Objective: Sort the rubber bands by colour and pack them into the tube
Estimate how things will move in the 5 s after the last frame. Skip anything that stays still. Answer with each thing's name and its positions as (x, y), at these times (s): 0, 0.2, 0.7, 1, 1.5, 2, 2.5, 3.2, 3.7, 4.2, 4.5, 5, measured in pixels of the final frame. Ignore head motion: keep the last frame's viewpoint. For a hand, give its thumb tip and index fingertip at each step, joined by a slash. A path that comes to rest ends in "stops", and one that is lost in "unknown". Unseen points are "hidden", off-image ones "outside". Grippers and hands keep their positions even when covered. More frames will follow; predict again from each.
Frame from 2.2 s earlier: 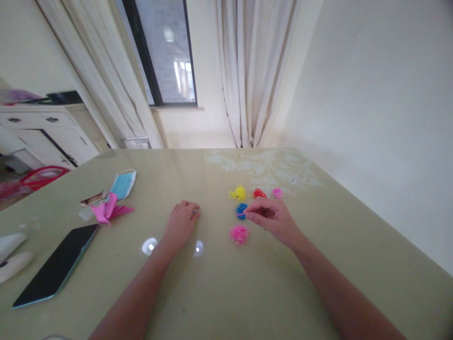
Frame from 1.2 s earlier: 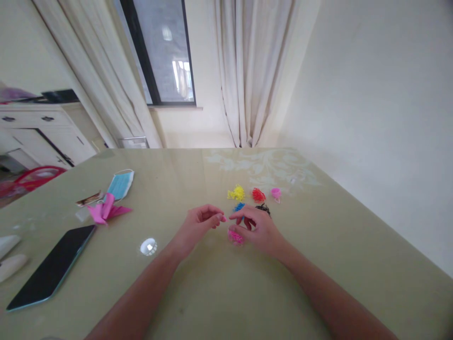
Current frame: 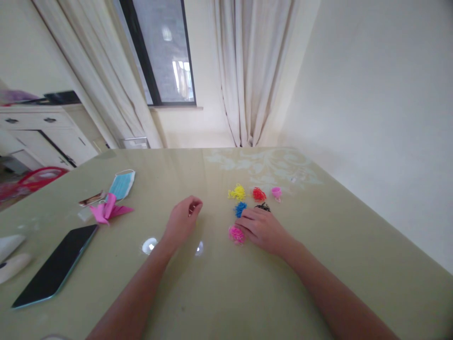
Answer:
red rubber band: (199, 207) (211, 210) (230, 222) (248, 198) hidden hidden hidden hidden hidden hidden hidden hidden
left hand: (202, 205)/(203, 206) (213, 206)/(213, 205) (230, 219)/(229, 220) (203, 211)/(204, 208) (196, 213)/(200, 215) (206, 206)/(206, 204) (215, 208)/(212, 204) (241, 202)/(241, 201) (193, 209)/(195, 209) (213, 196)/(212, 193) (250, 195)/(245, 192) (261, 191)/(260, 190)
right hand: (238, 226)/(238, 228) (238, 225)/(237, 226) (235, 225)/(232, 225) (252, 201)/(249, 206) (264, 189)/(262, 193) (264, 189)/(260, 191) (239, 212)/(236, 213) (257, 195)/(257, 203) (259, 195)/(257, 202) (268, 189)/(264, 196) (271, 187)/(265, 193) (279, 184)/(269, 189)

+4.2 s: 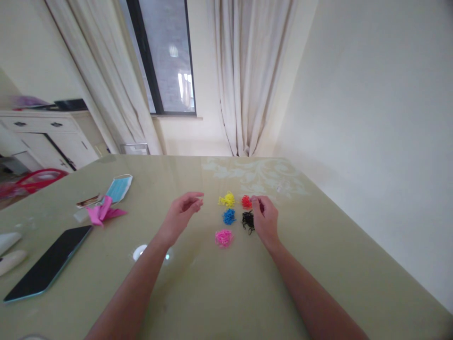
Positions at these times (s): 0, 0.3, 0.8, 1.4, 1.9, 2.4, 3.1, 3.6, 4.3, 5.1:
blue rubber band: hidden hidden hidden hidden hidden hidden (195, 220) hidden hidden (206, 207)
yellow rubber band: hidden hidden hidden hidden hidden hidden hidden (221, 221) (243, 202) hidden
left hand: (202, 201)/(203, 199) (232, 201)/(229, 198) (247, 198)/(247, 198) (206, 203)/(207, 202) (179, 220)/(177, 222) (187, 212)/(188, 214) (188, 210)/(188, 213) (220, 224)/(223, 226) (196, 216)/(199, 219) (207, 208)/(206, 210)
right hand: (254, 197)/(251, 203) (257, 195)/(252, 201) (264, 192)/(256, 197) (261, 193)/(254, 199) (256, 196)/(252, 203) (236, 209)/(233, 214) (230, 214)/(229, 220) (223, 221)/(221, 222) (245, 201)/(243, 202) (217, 199)/(216, 198)

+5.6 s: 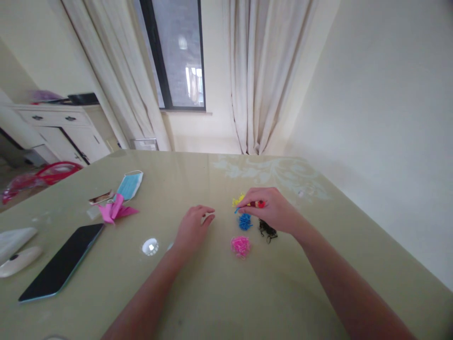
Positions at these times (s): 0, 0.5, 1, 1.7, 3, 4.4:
yellow rubber band: hidden hidden hidden hidden (197, 225) (251, 208)
left hand: (213, 215)/(215, 213) (209, 219)/(213, 222) (220, 216)/(218, 214) (222, 221)/(221, 218) (200, 218)/(199, 221) (203, 224)/(202, 218)
right hand: (237, 209)/(237, 210) (252, 212)/(254, 215) (247, 217)/(247, 220) (231, 218)/(230, 220) (243, 230)/(248, 238) (253, 205)/(252, 212)

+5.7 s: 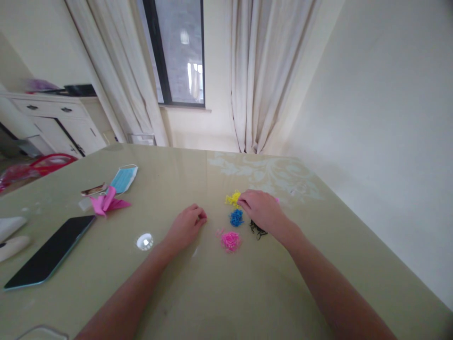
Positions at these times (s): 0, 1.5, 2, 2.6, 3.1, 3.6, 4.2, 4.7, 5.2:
clear plastic tube: (294, 190) (294, 190) (294, 190) (294, 190) (285, 192) (276, 195) (221, 206) (203, 191) (192, 198)
left hand: (204, 218)/(205, 221) (237, 223)/(238, 207) (240, 225)/(242, 214) (234, 216)/(234, 210) (221, 201)/(216, 211) (220, 201)/(212, 215) (227, 210)/(222, 202) (213, 198)/(205, 201) (197, 203)/(192, 194)
right hand: (239, 202)/(240, 206) (242, 195)/(242, 199) (245, 208)/(241, 211) (256, 185)/(254, 186) (281, 191)/(300, 180) (265, 193)/(271, 188) (237, 212)/(239, 200) (227, 232)/(231, 225) (222, 242)/(222, 233)

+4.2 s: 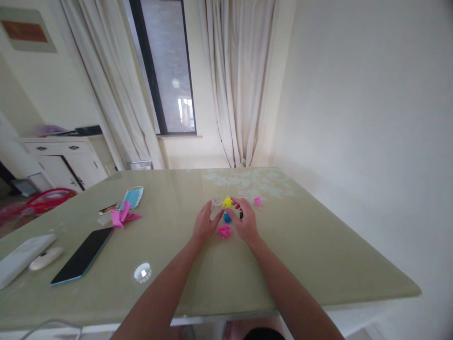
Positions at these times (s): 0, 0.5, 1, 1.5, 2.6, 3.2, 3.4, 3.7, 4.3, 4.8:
clear plastic tube: (216, 208) (200, 198) (192, 206) (197, 211) (213, 218) (213, 220) (214, 220) (208, 218) (206, 217) (214, 219)
small bunch of pink rubber bands: hidden hidden hidden (221, 230) (222, 212) (218, 216) (218, 214) (212, 218) (203, 222) (207, 224)
bunch of pink rubber bands: hidden hidden hidden hidden hidden hidden hidden hidden (220, 230) (222, 214)
left hand: (221, 210)/(217, 206) (209, 203)/(203, 207) (197, 209)/(192, 204) (198, 213)/(195, 205) (206, 222)/(206, 212) (205, 224)/(206, 216) (207, 225)/(207, 217) (204, 221)/(203, 214) (202, 221)/(203, 214) (205, 222)/(207, 215)
right hand: (228, 208)/(229, 200) (223, 227)/(225, 222) (220, 237)/(219, 231) (221, 230)/(221, 231) (224, 212)/(222, 212) (223, 217)/(218, 216) (223, 216)/(217, 215) (223, 220)/(219, 216) (222, 229)/(218, 231) (223, 213)/(221, 214)

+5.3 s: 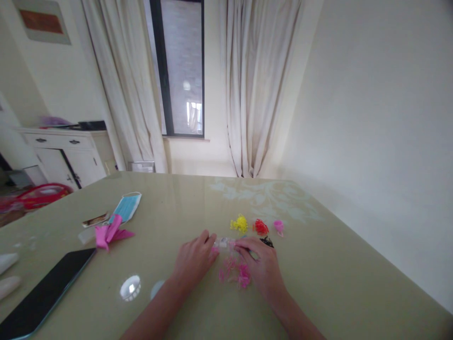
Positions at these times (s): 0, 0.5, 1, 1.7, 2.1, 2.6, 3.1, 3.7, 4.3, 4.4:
clear plastic tube: (223, 245) (224, 245) (224, 243) (226, 245) (226, 245) (213, 231) (215, 235) (226, 242) stops
clump of pink rubber bands: (244, 276) (244, 276) (244, 276) (244, 276) (244, 276) (244, 276) (244, 268) (245, 241) (238, 246) (238, 247)
left hand: (212, 249)/(215, 239) (214, 248)/(216, 239) (214, 249)/(215, 239) (216, 251)/(216, 240) (218, 251)/(216, 240) (219, 241)/(211, 235) (215, 243)/(211, 234) (217, 248)/(216, 236) stops
right hand: (238, 244)/(232, 247) (238, 245)/(236, 246) (238, 243)/(235, 245) (240, 241)/(237, 246) (241, 243)/(238, 243) (240, 255)/(240, 254) (245, 269)/(246, 275) (245, 244)/(244, 242) (244, 246)/(237, 245) (243, 246)/(241, 246)

